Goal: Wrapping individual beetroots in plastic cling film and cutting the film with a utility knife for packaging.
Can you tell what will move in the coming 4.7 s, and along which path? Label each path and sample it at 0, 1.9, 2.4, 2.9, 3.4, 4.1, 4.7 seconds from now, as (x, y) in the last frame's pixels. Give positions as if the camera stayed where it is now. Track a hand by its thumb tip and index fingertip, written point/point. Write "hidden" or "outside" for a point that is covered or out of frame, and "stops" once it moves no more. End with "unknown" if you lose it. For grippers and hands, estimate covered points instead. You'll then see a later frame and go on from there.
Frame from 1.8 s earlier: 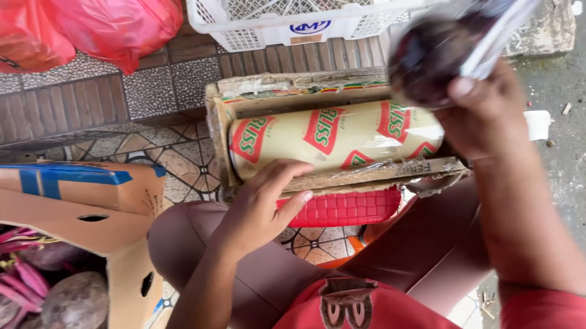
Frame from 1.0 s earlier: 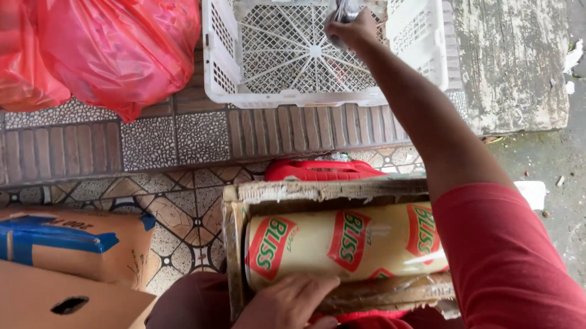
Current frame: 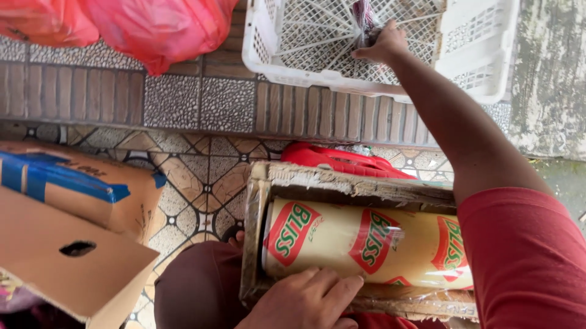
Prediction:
beetroot with pink stalks: hidden hidden hidden outside outside outside (479, 322)

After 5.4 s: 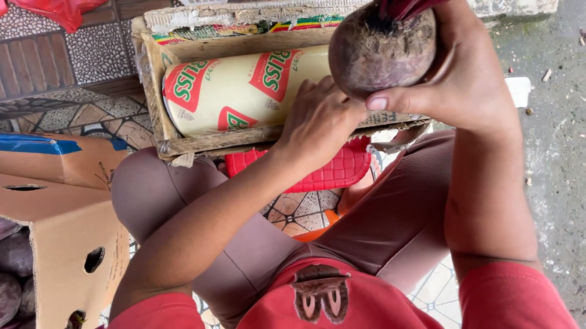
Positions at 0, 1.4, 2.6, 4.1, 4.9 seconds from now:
beetroot with pink stalks: (382, 50) (391, 107) (391, 106) (438, 82) (443, 63)
Bliss cling film roll: (279, 87) (271, 74) (285, 71) (300, 66) (297, 67)
left hand: (357, 111)/(354, 107) (348, 74)/(342, 59) (317, 75)/(310, 69) (244, 60)/(238, 64) (191, 46)/(195, 36)
right hand: (372, 103)/(401, 19) (397, 136)/(365, 78) (400, 133)/(369, 73) (468, 120)/(423, 34) (476, 98)/(433, 8)

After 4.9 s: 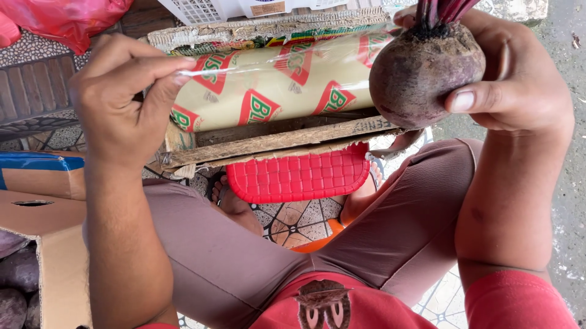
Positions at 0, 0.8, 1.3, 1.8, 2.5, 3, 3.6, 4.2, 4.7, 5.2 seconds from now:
beetroot with pink stalks: (426, 73) (403, 102) (404, 84) (511, 10) (317, 106) (311, 105) (295, 93) (283, 71) (283, 91) (288, 96)
Bliss cling film roll: (288, 82) (276, 87) (276, 89) (286, 87) (281, 80) (280, 80) (284, 79) (279, 78) stops
left hand: (185, 68)/(189, 58) (358, 93)/(358, 48) (363, 47)/(342, 69) (359, 28)/(337, 56) (328, 28)/(290, 45) (331, 41)/(304, 53) (353, 17)/(335, 23) (336, 89)/(321, 106) (319, 115)/(313, 141) (279, 176)/(265, 194)
right hand: (457, 105)/(413, 22) (431, 150)/(394, 57) (429, 124)/(392, 25) (582, 19)/outside (347, 117)/(326, 97) (345, 93)/(311, 83) (326, 67)/(282, 75) (337, 107)/(316, 96) (318, 78)/(302, 103) (322, 75)/(282, 93)

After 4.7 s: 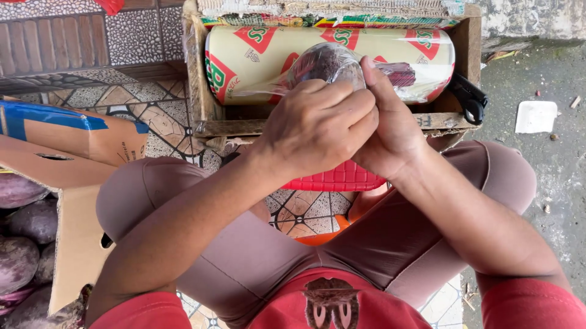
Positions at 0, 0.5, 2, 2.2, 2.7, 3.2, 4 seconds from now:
beetroot with pink stalks: (327, 71) (329, 78) (325, 66) (327, 68) (319, 62) (323, 63) (330, 74)
left hand: (368, 98)/(354, 126) (317, 157)/(298, 173) (302, 87)/(281, 102) (305, 87)/(323, 94) (317, 66)/(332, 62) (324, 92)/(324, 68) (340, 121)/(316, 34)
right hand: (367, 62)/(344, 87) (370, 60)/(322, 75) (367, 55)/(321, 60) (369, 63)/(327, 69) (354, 73)/(332, 50) (373, 132)/(370, 120) (369, 94)/(329, 100)

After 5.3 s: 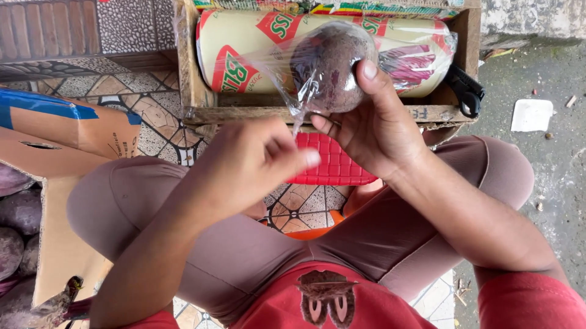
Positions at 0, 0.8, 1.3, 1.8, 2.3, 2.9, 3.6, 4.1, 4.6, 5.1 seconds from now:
beetroot with pink stalks: (333, 68) (327, 72) (327, 83) (329, 81) (337, 95) (339, 136) (335, 149) (336, 157) (335, 154) (333, 159)
black utility knife: (464, 90) (464, 90) (464, 90) (464, 90) (464, 90) (464, 90) (464, 90) (464, 90) (467, 83) (485, 35)
left hand: (317, 158)/(294, 164) (305, 76)/(341, 96) (323, 85)/(343, 106) (339, 103)/(335, 96) (348, 144)/(343, 96) (343, 171)/(330, 97) (338, 153)/(339, 141) (342, 164)/(330, 141) (340, 163)/(342, 147) (338, 167)/(341, 143)
right hand: (364, 70)/(335, 63) (344, 98)/(322, 86) (335, 131)/(322, 98) (324, 132)/(341, 83) (375, 119)/(353, 109) (378, 123)/(342, 119) (366, 144)/(337, 136) (378, 214)/(393, 215) (455, 92)/(460, 67) (466, 76)/(446, 58)

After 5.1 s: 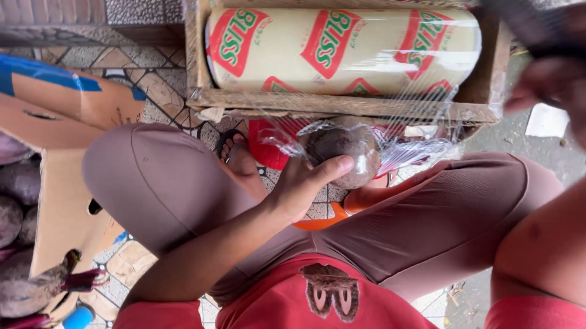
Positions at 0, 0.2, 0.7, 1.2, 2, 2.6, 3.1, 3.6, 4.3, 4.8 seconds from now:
beetroot with pink stalks: (344, 152) (343, 154) (340, 155) (336, 154) (326, 159) (339, 151) (340, 152) (337, 152) (344, 174) (398, 265)
black utility knife: (531, 27) (381, 80) (302, 90) (282, 103) (302, 100) (316, 106) (287, 104) (420, 99) (499, 73) (538, 59)
left hand: (349, 161)/(354, 136) (348, 160)/(350, 134) (345, 159)/(352, 138) (343, 158)/(351, 132) (337, 159)/(359, 135) (346, 157)/(351, 134) (344, 158)/(340, 133) (342, 160)/(349, 145) (346, 193)/(357, 144) (385, 312)/(408, 220)
right hand: (497, 73)/(476, 52) (428, 111)/(402, 85) (377, 102)/(357, 101) (346, 109)/(339, 109) (350, 88)/(328, 103) (360, 114)/(341, 86) (336, 106)/(308, 88) (451, 108)/(425, 84) unknown

